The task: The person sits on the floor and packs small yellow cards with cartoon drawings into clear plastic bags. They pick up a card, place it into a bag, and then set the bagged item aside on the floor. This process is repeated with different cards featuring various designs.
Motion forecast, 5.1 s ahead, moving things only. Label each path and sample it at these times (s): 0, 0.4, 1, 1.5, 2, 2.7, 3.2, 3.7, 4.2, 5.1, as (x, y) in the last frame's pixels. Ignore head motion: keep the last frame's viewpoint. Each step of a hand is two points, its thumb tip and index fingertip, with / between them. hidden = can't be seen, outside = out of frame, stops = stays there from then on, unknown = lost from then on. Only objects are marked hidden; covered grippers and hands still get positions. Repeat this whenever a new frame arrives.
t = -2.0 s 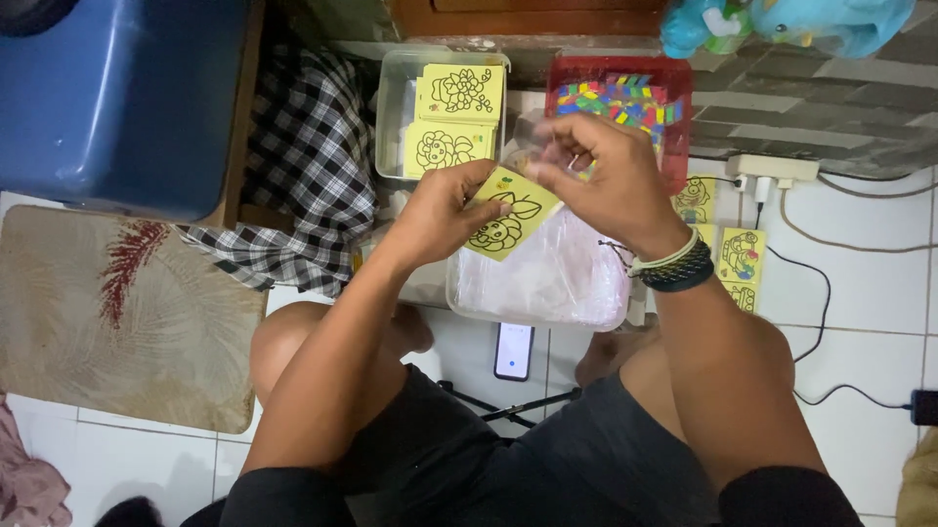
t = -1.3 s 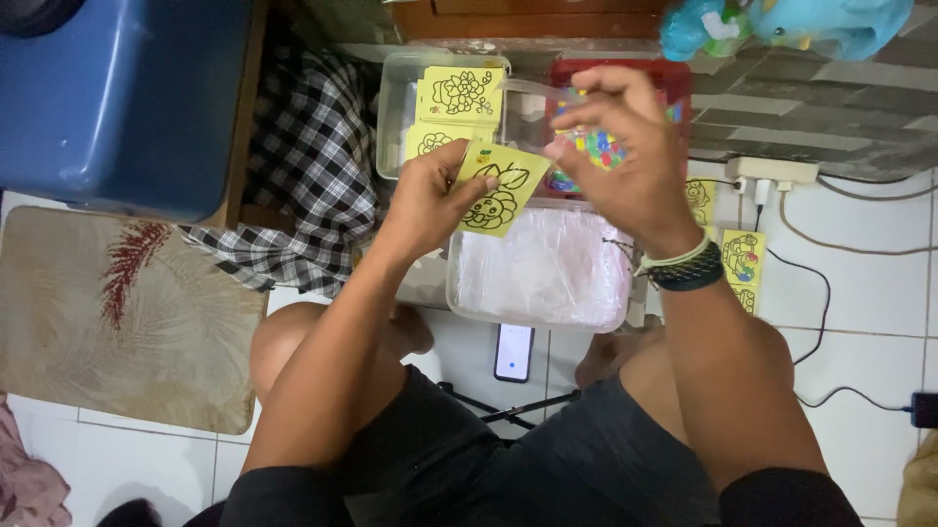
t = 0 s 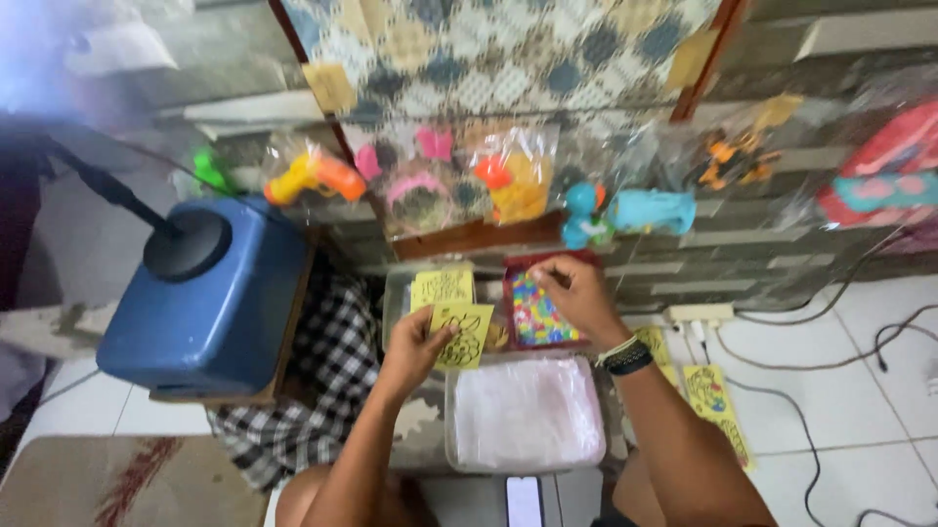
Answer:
yellow cartoon card: (460, 335) (472, 342) (431, 369) (424, 352) (417, 342) (425, 326) (421, 327) (425, 328) (430, 343) (445, 359)
clear plastic bag: (469, 318) (475, 332) (433, 358) (426, 337) (420, 325) (428, 302) (424, 305) (427, 305) (434, 328) (454, 338)
small packet of colorful pieces: hidden hidden hidden hidden hidden hidden hidden hidden (501, 278) (465, 327)
left hand: (465, 326)/(449, 336) (461, 338)/(455, 322) (422, 368)/(421, 355) (416, 346)/(420, 340) (409, 332)/(414, 318) (418, 321)/(418, 308) (419, 321)/(418, 312) (419, 323)/(418, 317) (423, 335)/(426, 327) (433, 359)/(438, 341)
right hand: (537, 276)/(533, 272) (562, 287)/(557, 282) (516, 327)/(516, 324) (541, 337)/(542, 332) (553, 339)/(557, 326) (556, 332)/(552, 327) (539, 343)/(547, 334) (543, 328)/(526, 300) (523, 282)/(518, 272) (474, 318)/(464, 316)

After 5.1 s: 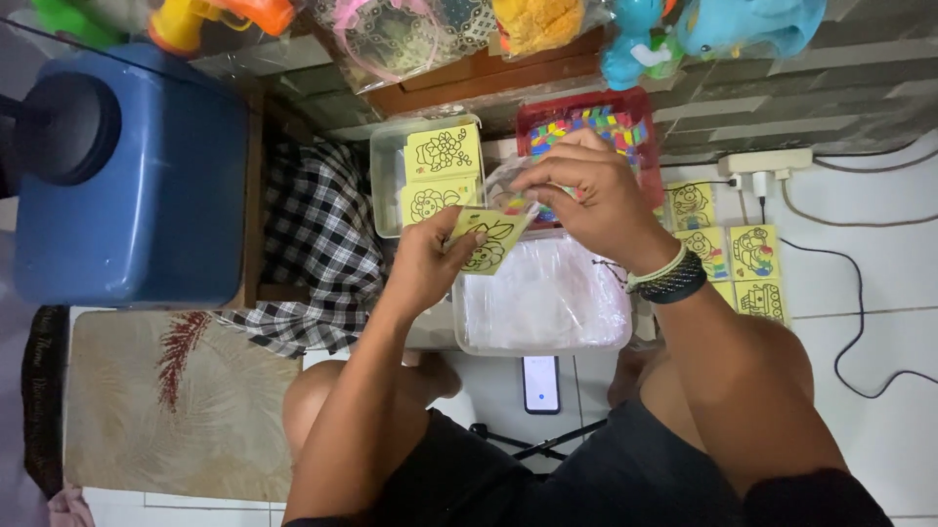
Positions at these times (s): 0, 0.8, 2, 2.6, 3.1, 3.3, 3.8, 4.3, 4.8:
yellow cartoon card: (488, 239) (491, 243) (417, 210) (415, 208) (418, 209) (419, 210) (421, 214) (440, 216) (479, 247)
clear plastic bag: (500, 215) (498, 220) (419, 179) (419, 175) (423, 176) (424, 177) (425, 181) (449, 191) (490, 225)
small packet of colorful pieces: (516, 203) (500, 225) (420, 183) (421, 183) (425, 187) (425, 187) (427, 191) (453, 198) (492, 236)
left hand: (474, 241)/(478, 218) (483, 240)/(484, 229) (410, 205)/(405, 188) (409, 202)/(408, 186) (412, 203)/(411, 186) (412, 202)/(412, 188) (414, 207)/(414, 193) (430, 211)/(433, 193) (467, 247)/(468, 239)
right hand: (527, 190)/(515, 189) (520, 206)/(526, 197) (501, 236)/(503, 238) (515, 231)/(513, 230) (502, 231)/(510, 233) (516, 228)/(520, 233) (522, 212)/(527, 216) (564, 160)/(568, 171) (545, 165)/(557, 172)

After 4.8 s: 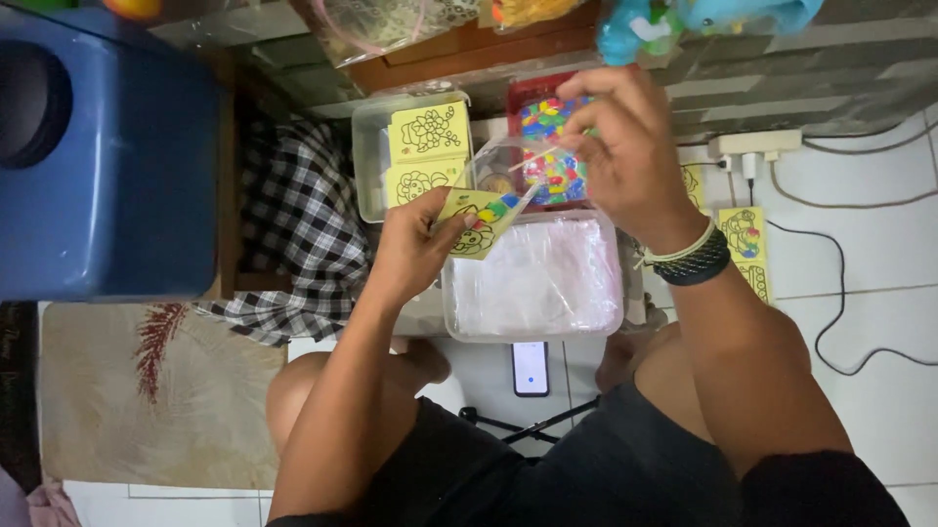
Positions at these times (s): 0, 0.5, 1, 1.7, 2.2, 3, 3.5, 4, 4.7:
clear plastic bag: (491, 199) (491, 212) (486, 206) (474, 184) (483, 205) (490, 202) (491, 196) (478, 190) (467, 201)
small packet of colorful pieces: (492, 211) (500, 222) (500, 214) (487, 196) (496, 217) (512, 228) (513, 233) (495, 224) (487, 219)
wooden toothpick: (533, 158) (519, 206) hidden hidden hidden hidden hidden hidden hidden
left hand: (467, 223)/(468, 214) (477, 233)/(479, 223) (478, 226)/(479, 208) (466, 208)/(463, 194) (466, 204)/(461, 183) (455, 198)/(447, 174) (448, 196)/(425, 143) (449, 199)/(448, 177) (448, 193)/(445, 172)
right hand: (554, 133)/(565, 141) (495, 189)/(509, 188) (492, 183)/(498, 179) (499, 164)/(500, 163) (501, 192)/(502, 196) (504, 171)/(504, 176) (515, 157)/(517, 153) (507, 175)/(519, 112) (498, 178)/(494, 162)

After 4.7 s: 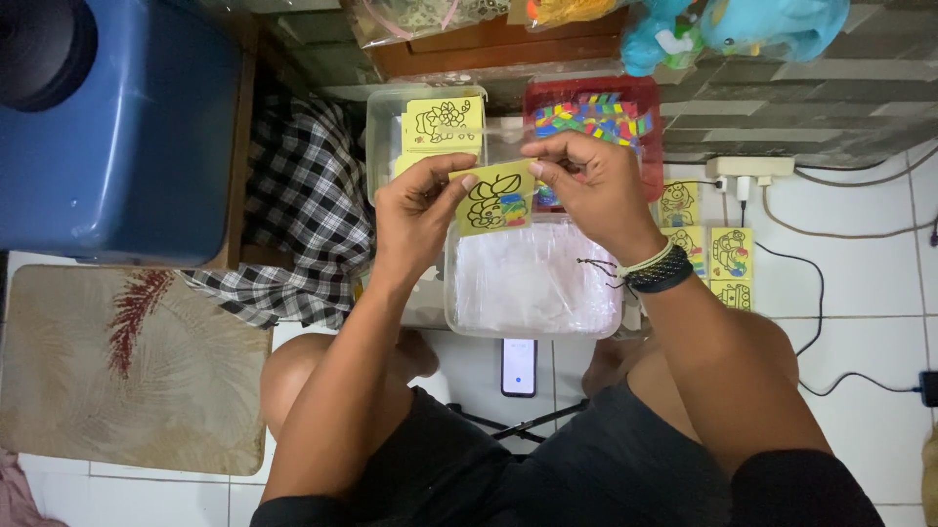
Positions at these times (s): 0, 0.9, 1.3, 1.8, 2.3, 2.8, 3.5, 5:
yellow cartoon card: (494, 199) (498, 197) (505, 197) (505, 193) (502, 182) (569, 150) (727, 171) (730, 311)
clear plastic bag: (494, 189) (498, 195) (505, 195) (505, 191) (502, 180) (569, 149) (728, 170) (730, 311)
small packet of colorful pieces: (513, 209) (514, 206) (525, 210) (528, 205) (528, 193) (598, 165) (744, 176) hidden
left hand: (475, 179)/(475, 157) (472, 181)/(472, 177) (472, 183)/(475, 172) (474, 181)/(472, 158) (463, 170)/(459, 157) (482, 194)/(483, 173) (465, 250)/(481, 216) (496, 278)/(503, 243)
right hand: (529, 168)/(526, 151) (530, 170)/(530, 169) (540, 155)/(540, 157) (538, 170)/(541, 161) (541, 172)/(541, 161) (605, 140)/(612, 132) (768, 155)/(767, 155) (716, 305)/(720, 301)

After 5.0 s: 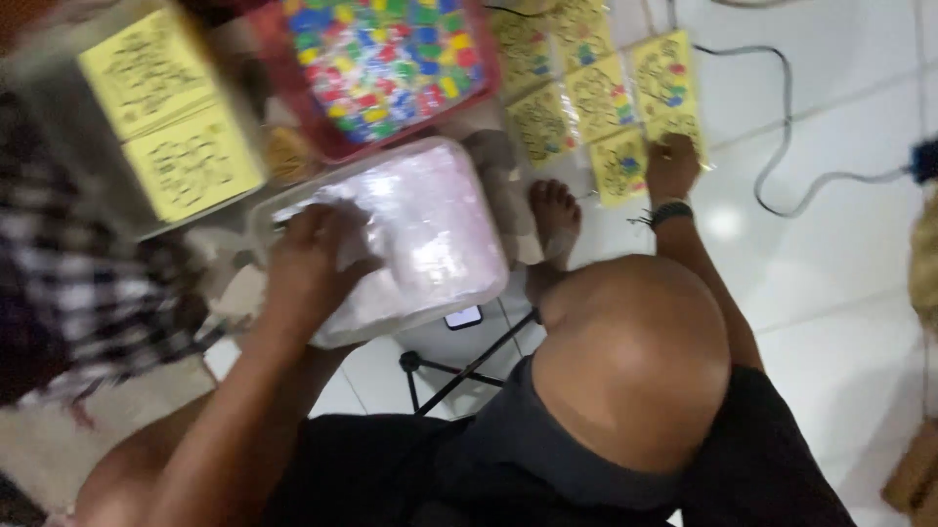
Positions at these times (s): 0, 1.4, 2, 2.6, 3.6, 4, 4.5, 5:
clear plastic bag: hidden (341, 227) (279, 261) (205, 224) (204, 220) (205, 251) (252, 246) (226, 263)
left hand: (374, 264)/(360, 219) (314, 251)/(320, 247) (297, 275)/(288, 218) (238, 244)/(223, 223) (231, 254)/(221, 231) (234, 295)/(227, 266) (256, 285)/(246, 253) (240, 297)/(226, 261)
right hand: (659, 143)/(663, 136) (375, 219)/(377, 216) (251, 251)/(246, 241) (225, 261)/(201, 224) (227, 249)/(200, 203) (243, 267)/(221, 218) (287, 270)/(263, 223) (248, 294)/(226, 230)

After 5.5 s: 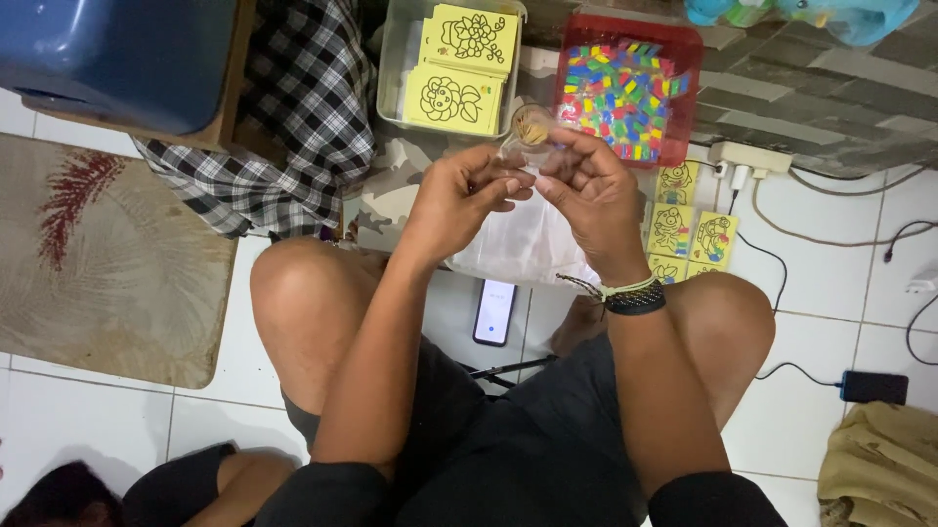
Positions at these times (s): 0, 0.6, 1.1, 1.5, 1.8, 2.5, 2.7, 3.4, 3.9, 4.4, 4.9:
clear plastic bag: (528, 148) (535, 159) (528, 159) (524, 158) (535, 170) (542, 175) (537, 156) (550, 189) (550, 188) (551, 154) (488, 148)
left hand: (518, 184)/(523, 163) (515, 186)/(523, 167) (518, 191)/(523, 165) (518, 192)/(516, 163) (526, 201)/(529, 179) (529, 207)/(532, 181) (538, 199)/(491, 126) (532, 209)/(540, 175) (529, 212)/(538, 191) (521, 203)/(516, 172) (463, 199)/(466, 180)
right hand: (535, 180)/(554, 133) (533, 188)/(546, 173) (535, 178)/(547, 165) (538, 178)/(551, 148) (528, 196)/(549, 142) (551, 180)/(581, 135) (572, 164)/(586, 170) (535, 198)/(546, 156) (558, 184)/(570, 181) (510, 125)/(515, 113) (481, 85)/(474, 49)

